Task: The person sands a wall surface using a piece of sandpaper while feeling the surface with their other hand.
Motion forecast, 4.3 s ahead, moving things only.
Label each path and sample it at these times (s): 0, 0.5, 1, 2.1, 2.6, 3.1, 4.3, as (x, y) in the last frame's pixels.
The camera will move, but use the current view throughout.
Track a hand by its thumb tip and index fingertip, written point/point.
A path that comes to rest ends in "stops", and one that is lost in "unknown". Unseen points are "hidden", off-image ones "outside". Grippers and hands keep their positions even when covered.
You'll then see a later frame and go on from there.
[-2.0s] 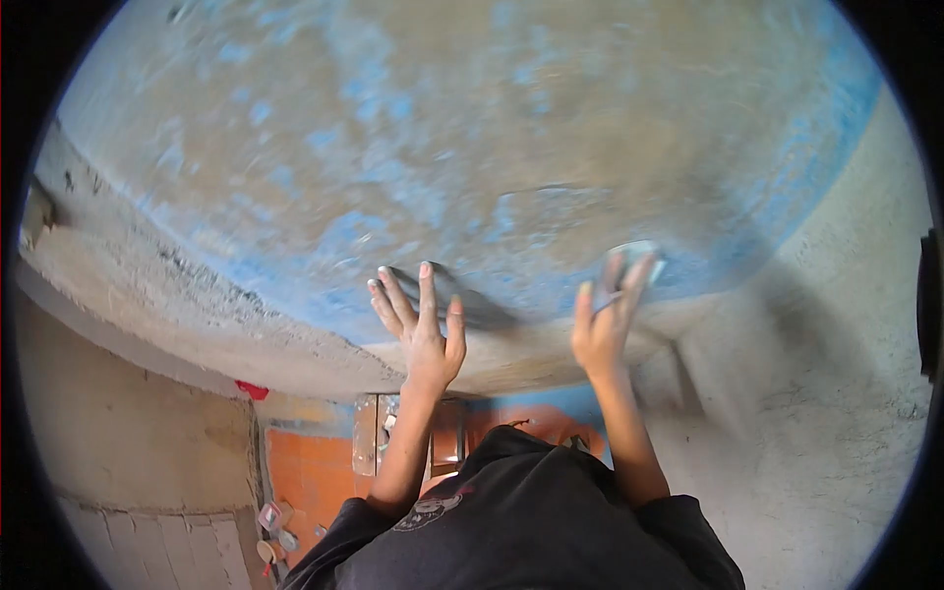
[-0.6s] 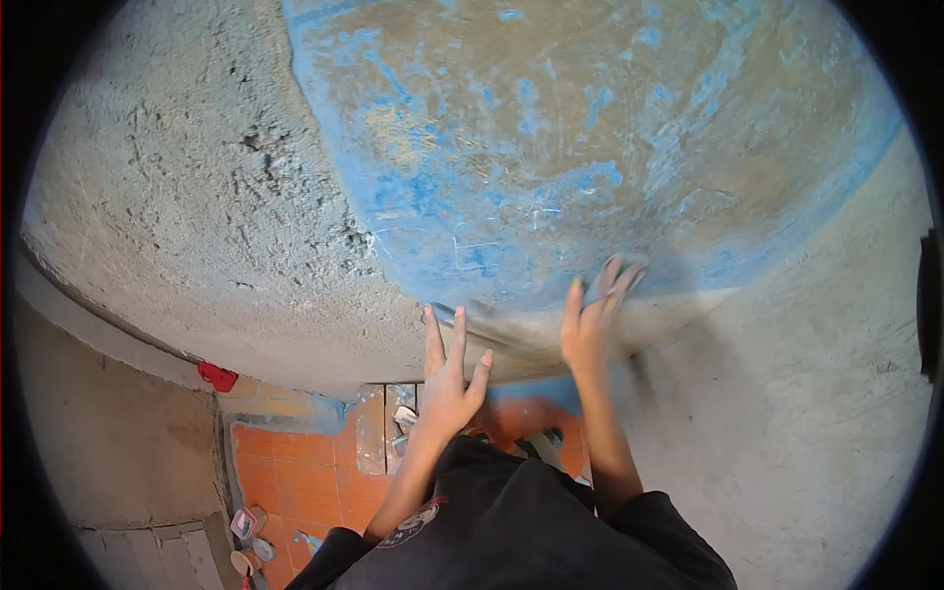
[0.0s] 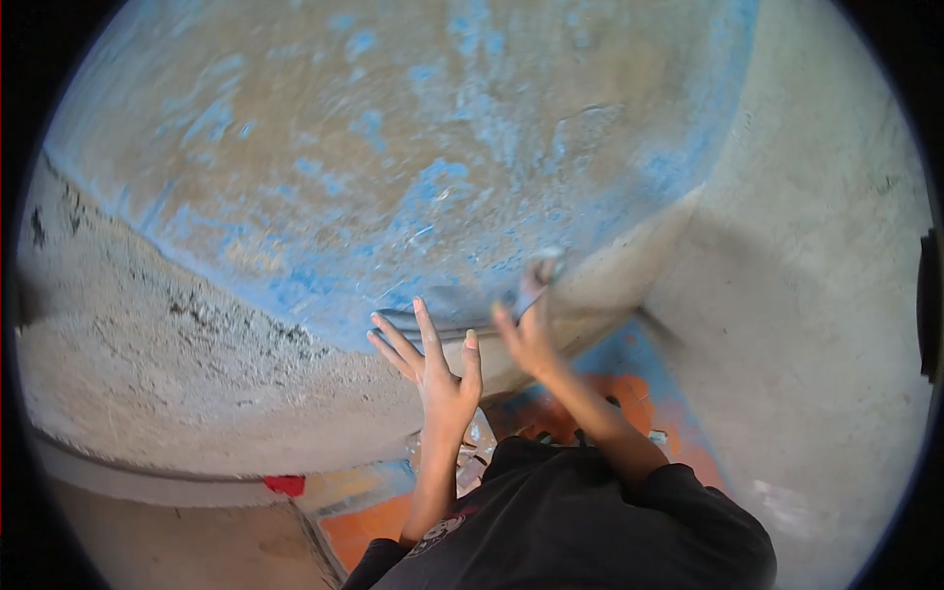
folded light blue sandpaper: (540, 276) (565, 261) (576, 269) (652, 224) (652, 223) (623, 242) (491, 324)
left hand: (470, 338)/(418, 301) (488, 311)/(441, 267) (510, 283)/(472, 234) (639, 190)/(627, 148) (592, 231)/(587, 191) (510, 287)/(489, 245) (438, 350)/(424, 309)
right hand: (499, 309)/(532, 263) (522, 274)/(563, 248) (548, 276)/(572, 264) (635, 230)/(647, 215) (640, 234)/(647, 216) (601, 244)/(619, 231) (459, 347)/(493, 311)

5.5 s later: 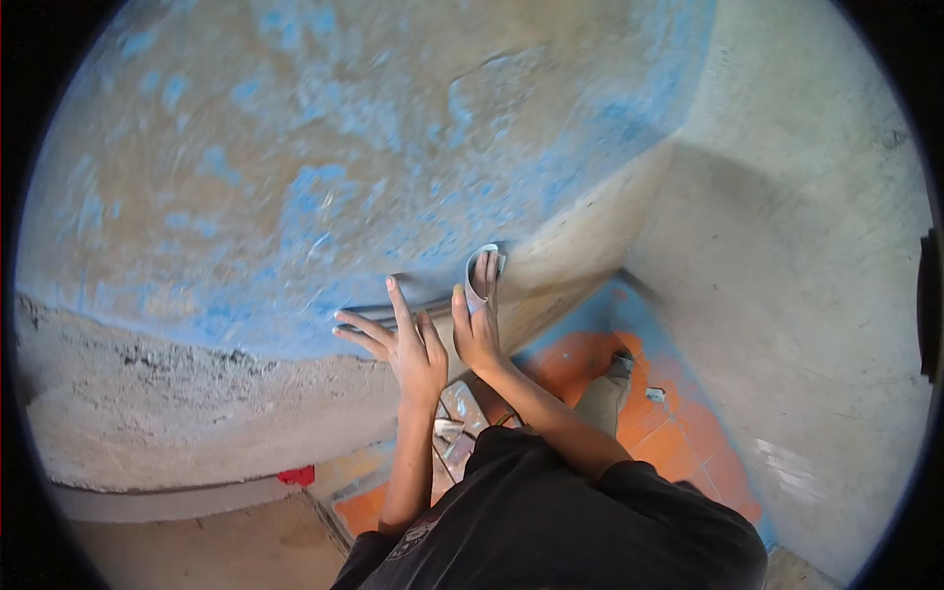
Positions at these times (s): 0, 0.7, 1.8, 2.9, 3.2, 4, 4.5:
folded light blue sandpaper: (484, 273) (680, 95) (632, 6) hidden hidden outside hidden
left hand: (419, 317)/(392, 282) (582, 166)/(558, 123) (525, 153)/(488, 115) unknown
right hand: (460, 283)/(489, 247) (655, 100)/(668, 88) (612, 45)/outside unknown

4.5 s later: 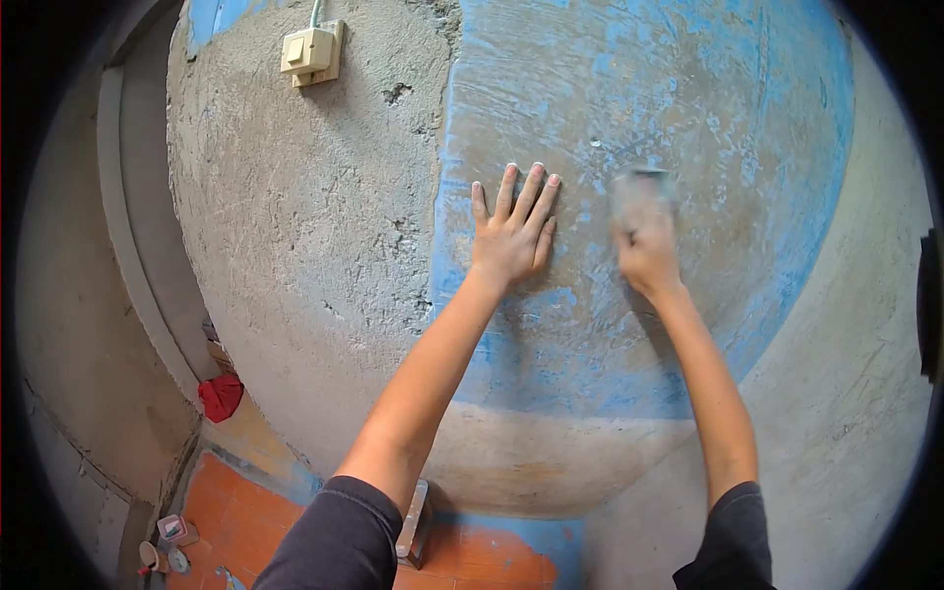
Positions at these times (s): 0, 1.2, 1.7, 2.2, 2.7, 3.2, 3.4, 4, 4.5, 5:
folded light blue sandpaper: (643, 204) (691, 329) (716, 350) (745, 320) (662, 285) (558, 221) (491, 255) (533, 310) (573, 317) (642, 321)
left hand: (550, 222)/(552, 180) (618, 356)/(591, 312) (663, 386)/(654, 341) (667, 377)/(658, 341) (608, 345)/(593, 315) (499, 331)/(491, 297) (494, 345)/(484, 310) (496, 364)/(488, 327) (500, 369)/(492, 329) (515, 368)/(508, 328)
right hand: (606, 236)/(606, 189) (666, 340)/(681, 310) (694, 353)/(712, 332) (724, 328)/(744, 305) (650, 317)/(654, 273) (544, 265)/(528, 217) (496, 287)/(474, 248) (515, 331)/(525, 290) (538, 328)/(565, 300) (606, 323)/(640, 307)

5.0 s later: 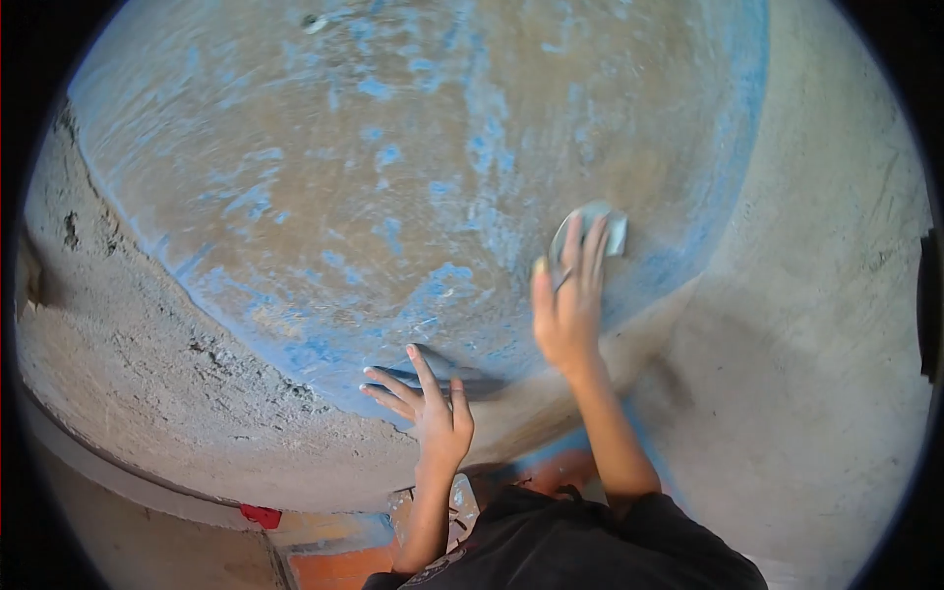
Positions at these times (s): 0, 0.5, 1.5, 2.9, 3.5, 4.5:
folded light blue sandpaper: (587, 240) (660, 220) (716, 202) (663, 189) (556, 194) (513, 358)
left hand: (453, 382)/(410, 347) (558, 329)/(505, 298) (682, 268)/(657, 232) (571, 307)/(545, 272) (434, 385)/(394, 353) (462, 388)/(414, 352)
right hand: (534, 274)/(572, 219) (619, 248)/(650, 211) (694, 219)/(705, 184) (655, 237)/(648, 183) (522, 263)/(525, 191) (482, 386)/(502, 342)

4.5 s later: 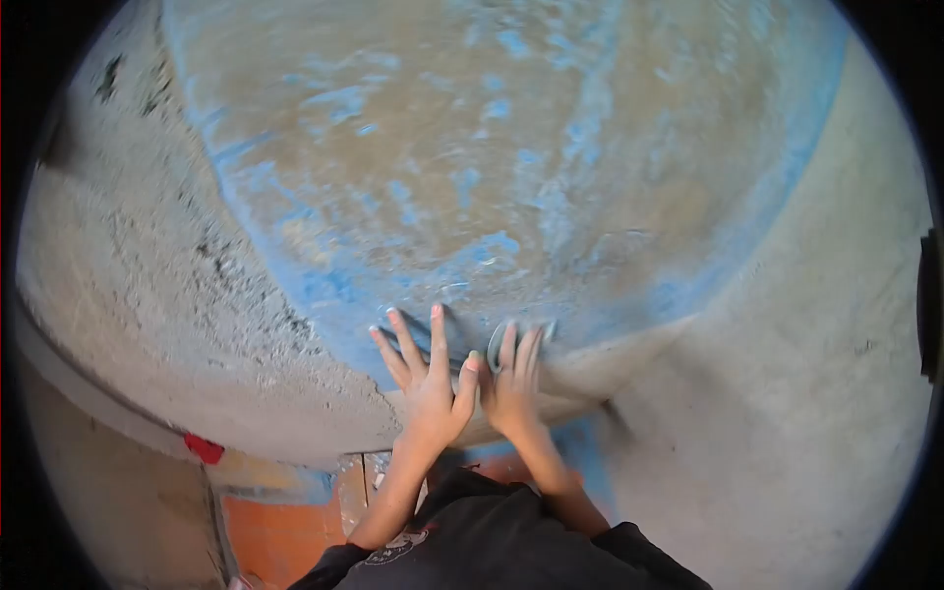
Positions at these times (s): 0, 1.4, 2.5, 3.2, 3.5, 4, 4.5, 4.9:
folded light blue sandpaper: (519, 344) (721, 272) (662, 209) (485, 265) (451, 311) (393, 301) (398, 294) (521, 319)
left hand: (472, 360)/(434, 312) (688, 305)/(675, 265) (701, 230)/(652, 190) (528, 248)/(450, 264) (491, 296)/(415, 313) (448, 291)/(355, 295) (451, 284)/(370, 286) (562, 312)/(505, 307)
right hand: (481, 365)/(513, 325) (700, 283)/(718, 257) (673, 291)/(667, 276) (641, 291)/(634, 277) (570, 308)/(562, 297) (524, 319)/(520, 298) (522, 320)/(520, 299) (604, 279)/(609, 245)

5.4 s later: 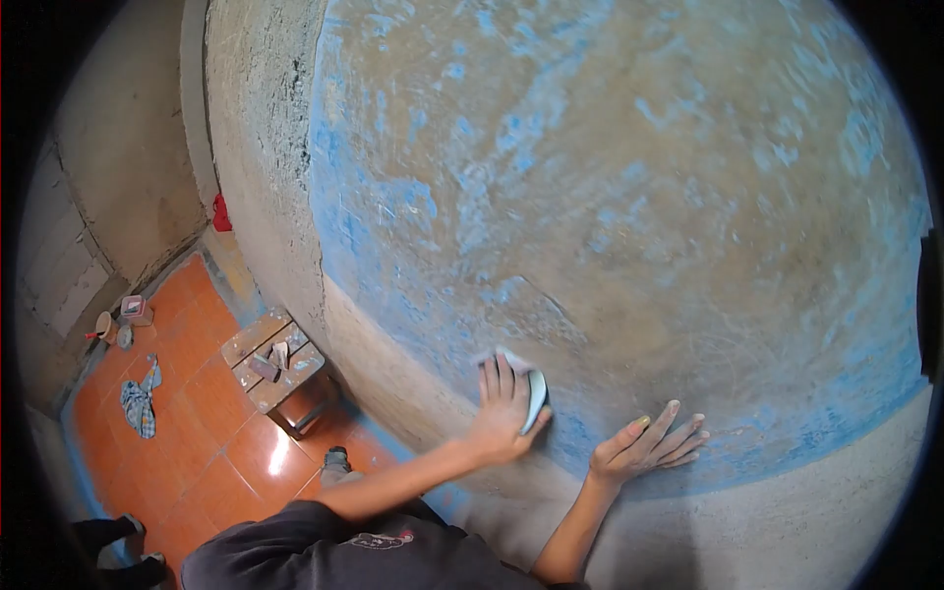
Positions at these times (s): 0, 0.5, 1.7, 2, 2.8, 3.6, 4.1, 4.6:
folded light blue sandpaper: (519, 386) (547, 397) (400, 218) (413, 278) (353, 171) (463, 360) (506, 402) (491, 367)
left hand: (547, 416)/(517, 366) (572, 426)/(543, 377) (434, 243)/(389, 200) (446, 303)/(413, 262) (382, 202)/(361, 161) (490, 388)/(467, 345) (531, 431)/(494, 390) (520, 392)/(478, 351)
right hand: (643, 426)/(677, 401) (646, 440)/(681, 420) (585, 412)/(621, 394) (553, 381)/(597, 363) (424, 302)/(455, 280) (554, 381)/(583, 357) (603, 417)/(629, 386) (596, 417)/(618, 385)

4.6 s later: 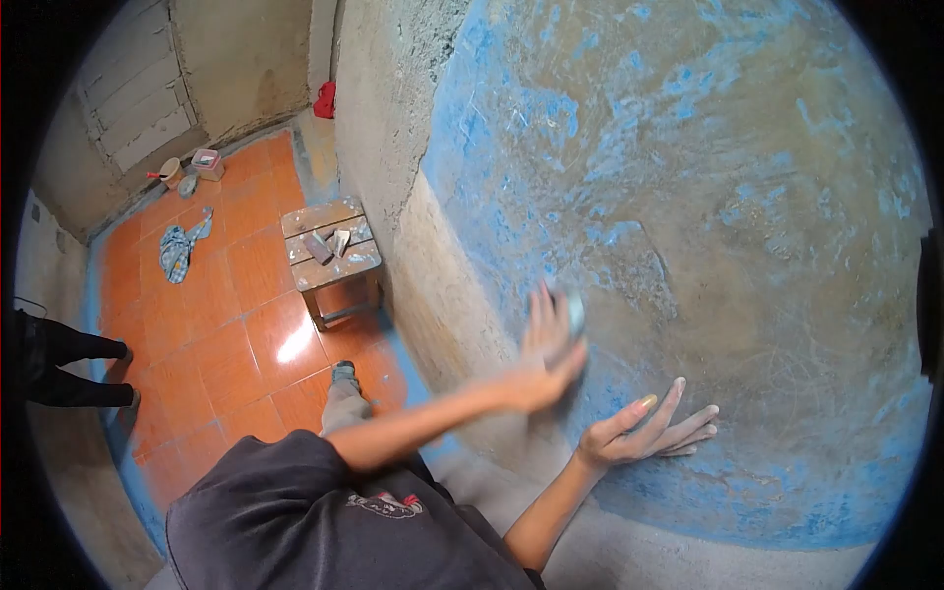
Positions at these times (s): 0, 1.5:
folded light blue sandpaper: (562, 314) (483, 121)
left hand: (581, 350)/(554, 295) (516, 148)/(482, 105)
right hand: (649, 403)/(680, 381) (598, 313)/(660, 317)

